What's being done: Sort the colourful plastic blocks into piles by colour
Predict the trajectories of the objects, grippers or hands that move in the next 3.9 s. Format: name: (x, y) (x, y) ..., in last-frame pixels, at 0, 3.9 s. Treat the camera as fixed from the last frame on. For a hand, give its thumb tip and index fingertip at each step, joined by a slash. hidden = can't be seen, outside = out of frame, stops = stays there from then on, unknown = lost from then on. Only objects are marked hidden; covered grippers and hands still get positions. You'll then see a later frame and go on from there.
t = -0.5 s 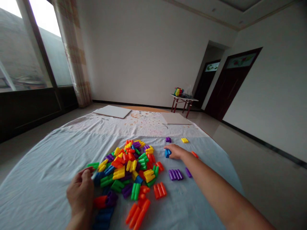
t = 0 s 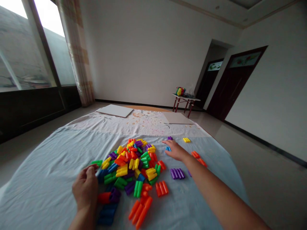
right hand: (166, 153)/(160, 144) (206, 155)/(204, 154)

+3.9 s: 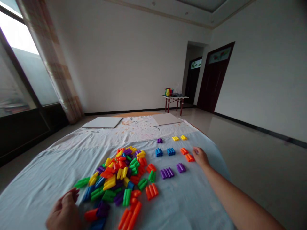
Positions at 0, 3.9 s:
right hand: (194, 150)/(193, 149) (203, 173)/(192, 162)

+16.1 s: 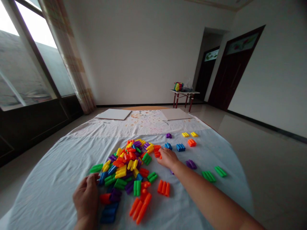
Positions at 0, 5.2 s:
short orange block: (158, 153) (164, 160)
right hand: (158, 158)/(159, 154) (196, 161)/(193, 157)

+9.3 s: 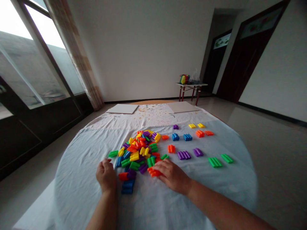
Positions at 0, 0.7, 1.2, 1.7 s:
long orange block piece: (154, 171) (171, 157) (166, 158) (168, 165)
left hand: (106, 159)/(111, 161) (113, 156)/(116, 157) (163, 157)/(161, 150) (157, 148)/(154, 146)
right hand: (156, 176)/(151, 169) (172, 154)/(167, 151) (171, 158)/(166, 156) (172, 156)/(169, 157)

